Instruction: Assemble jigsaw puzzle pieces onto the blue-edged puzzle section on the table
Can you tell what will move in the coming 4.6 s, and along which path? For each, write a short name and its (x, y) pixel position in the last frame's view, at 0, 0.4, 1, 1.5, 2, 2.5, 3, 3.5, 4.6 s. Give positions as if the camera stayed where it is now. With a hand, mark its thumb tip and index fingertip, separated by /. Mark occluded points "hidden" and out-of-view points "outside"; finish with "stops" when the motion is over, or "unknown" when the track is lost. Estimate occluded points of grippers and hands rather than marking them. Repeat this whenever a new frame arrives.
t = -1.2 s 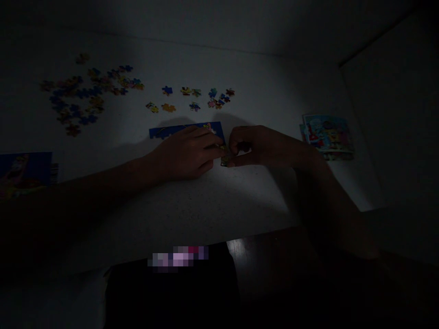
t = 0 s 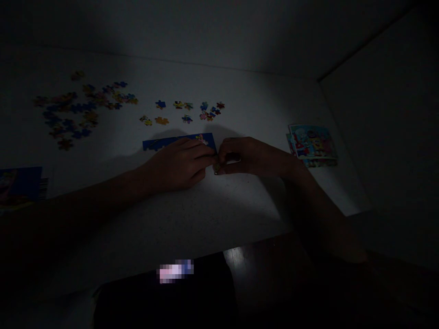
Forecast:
right hand: (215, 175)/(222, 169) (217, 174)/(220, 171) (217, 172)/(218, 170) (216, 172)/(221, 166) (216, 170)/(223, 167) (219, 170)/(222, 166) (222, 165)/(222, 161) (208, 149)/(207, 143) (209, 150)/(207, 143)

